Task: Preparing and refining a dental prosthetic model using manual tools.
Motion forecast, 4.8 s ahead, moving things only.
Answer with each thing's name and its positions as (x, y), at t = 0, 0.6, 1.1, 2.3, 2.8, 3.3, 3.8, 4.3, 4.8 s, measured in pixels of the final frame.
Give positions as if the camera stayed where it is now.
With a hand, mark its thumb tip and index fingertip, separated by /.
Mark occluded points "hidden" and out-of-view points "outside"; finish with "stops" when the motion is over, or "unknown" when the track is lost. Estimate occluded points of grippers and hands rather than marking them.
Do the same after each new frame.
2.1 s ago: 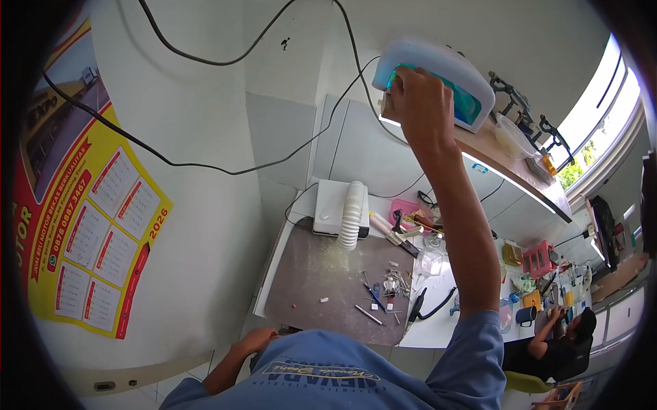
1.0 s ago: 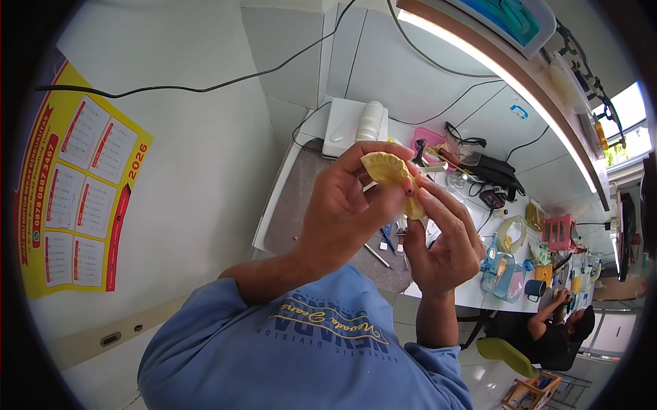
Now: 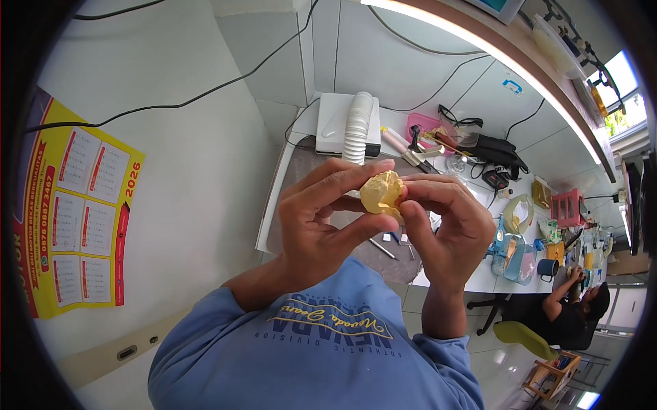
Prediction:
yellow plaster dental cast: (382, 194) (367, 204) (359, 197) (358, 181) (359, 187) (357, 186) (359, 191) stops
left hand: (395, 230)/(384, 160) (381, 231)/(372, 175) (370, 221)/(361, 169) (364, 203)/(361, 155) (363, 211)/(361, 162) (362, 209)/(359, 160) (362, 216)/(364, 164) (364, 221)/(363, 168) (365, 215)/(362, 166)
right hand: (401, 203)/(409, 185) (386, 206)/(397, 188) (372, 200)/(377, 189) (370, 189)/(371, 184) (370, 199)/(371, 191) (367, 199)/(368, 189) (367, 201)/(370, 191) stops

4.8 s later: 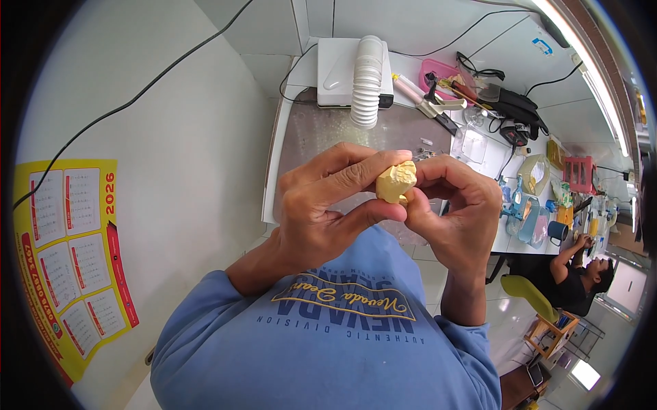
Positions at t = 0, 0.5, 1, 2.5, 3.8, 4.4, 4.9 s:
yellow plaster dental cast: (395, 182) (391, 179) (376, 162) (390, 192) (393, 201) (386, 182) (387, 184)
left hand: (405, 222)/(398, 152) (401, 213)/(397, 149) (375, 170)/(379, 128) (394, 220)/(395, 159) (393, 226)/(397, 174) (392, 209)/(389, 153) (388, 205)/(394, 157)
right hand: (405, 193)/(410, 180) (404, 189)/(407, 178) (401, 184)/(398, 156) (413, 201)/(413, 186) (408, 208)/(412, 195) (406, 200)/(405, 182) (404, 199)/(403, 184)

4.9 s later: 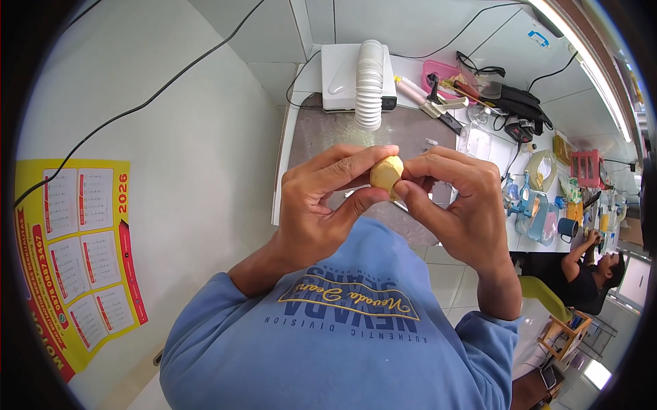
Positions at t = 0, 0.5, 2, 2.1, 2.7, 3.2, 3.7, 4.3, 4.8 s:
yellow plaster dental cast: (386, 174) (384, 173) (418, 177) (419, 176) (423, 178) (418, 184) (415, 187) (414, 184) (392, 196)
left hand: (387, 195)/(391, 149) (388, 192)/(390, 146) (390, 184)/(394, 175) (392, 184)/(395, 176) (403, 187)/(408, 176) (391, 189)/(401, 182) (382, 196)/(394, 189) (385, 191)/(396, 184) (378, 210)/(381, 203)
right hand: (403, 189)/(402, 175) (400, 185)/(400, 173) (411, 194)/(423, 138) (414, 193)/(424, 139) (417, 192)/(426, 142) (415, 199)/(417, 148) (413, 205)/(413, 152) (409, 201)/(411, 153) (389, 208)/(394, 171)

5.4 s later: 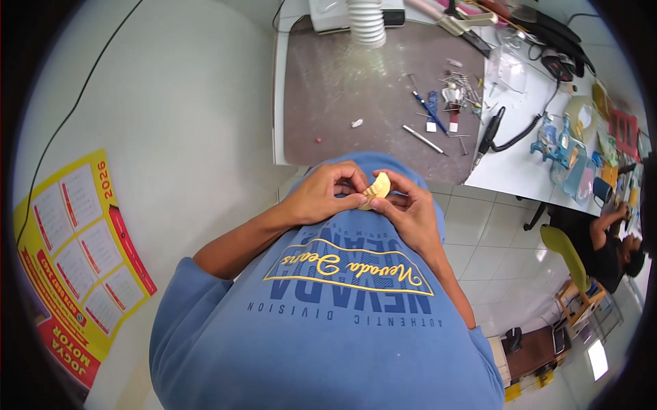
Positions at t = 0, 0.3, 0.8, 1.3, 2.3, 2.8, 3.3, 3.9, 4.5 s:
yellow plaster dental cast: (377, 190) (375, 193) (376, 192) (380, 174) (357, 183) (360, 193) (360, 189) (363, 184) (362, 181)
left hand: (363, 199)/(362, 197) (367, 202)/(366, 198) (368, 203)/(364, 200) (370, 187)/(367, 181) (359, 197)/(368, 166) (358, 203)/(366, 180) (359, 195)/(361, 161) (361, 196)/(366, 155) (361, 203)/(367, 158)
right hand: (372, 201)/(377, 173) (374, 203)/(375, 174) (375, 201)/(374, 174) (377, 183)/(378, 156) (371, 194)/(372, 182) (365, 201)/(371, 195) (378, 193)/(374, 183) (379, 185)/(379, 182) (374, 193)/(375, 182)

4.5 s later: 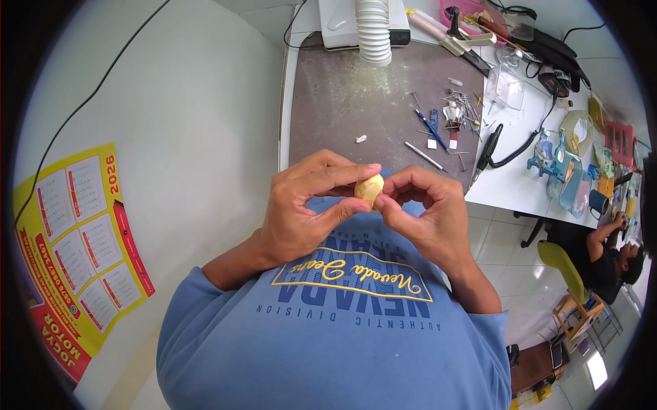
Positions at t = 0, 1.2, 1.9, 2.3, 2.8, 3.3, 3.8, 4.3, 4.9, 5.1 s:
left hand: (368, 210)/(375, 167) (371, 204)/(375, 157) (369, 205)/(378, 161) (372, 207)/(377, 161) (371, 207)/(373, 158) (370, 207)/(374, 157) (372, 215)/(376, 162) (364, 205)/(364, 160) (362, 222)/(351, 192) (363, 223)/(354, 195)
right hand: (379, 201)/(381, 191) (392, 195)/(382, 190) (382, 198)/(383, 193) (382, 197)/(379, 190) (385, 193)/(379, 187) (382, 193)/(380, 186) (382, 198)/(385, 187) (384, 197)/(386, 175) (384, 208)/(390, 195) (388, 209)/(392, 196)

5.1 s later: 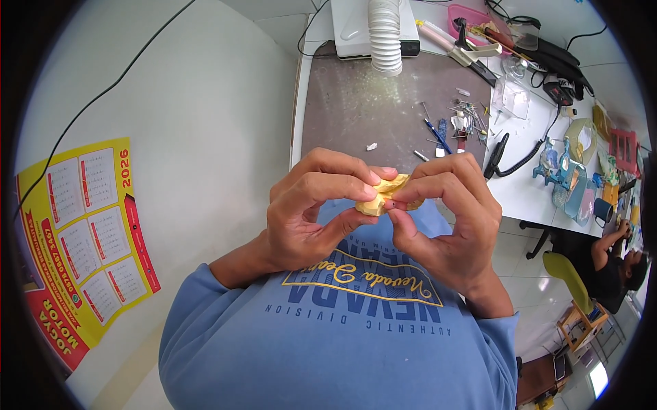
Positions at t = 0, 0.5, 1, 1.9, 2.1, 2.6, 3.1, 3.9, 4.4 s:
yellow plaster dental cast: (385, 194) (389, 191) (387, 199) (383, 193) (381, 195) (383, 191) (383, 192) (359, 189) (352, 185)
small pink denture piece: (390, 204) (393, 198) (398, 192) hidden hidden (398, 190) (398, 191) (424, 184) (417, 189)
left hand: (376, 220)/(369, 191) (378, 216)/(375, 181) (382, 207)/(385, 159) (383, 216)/(389, 165) (381, 213)/(388, 168) (384, 217)/(385, 158) (383, 215)/(384, 158) (408, 198)/(414, 172) (404, 189)/(402, 174)
right hand: (399, 209)/(404, 194) (400, 204)/(404, 190) (411, 188)/(396, 193) (395, 202)/(394, 192) (393, 202)/(393, 192) (400, 194)/(393, 185) (405, 193)/(401, 180) (446, 177)/(427, 179) (426, 203)/(424, 181)

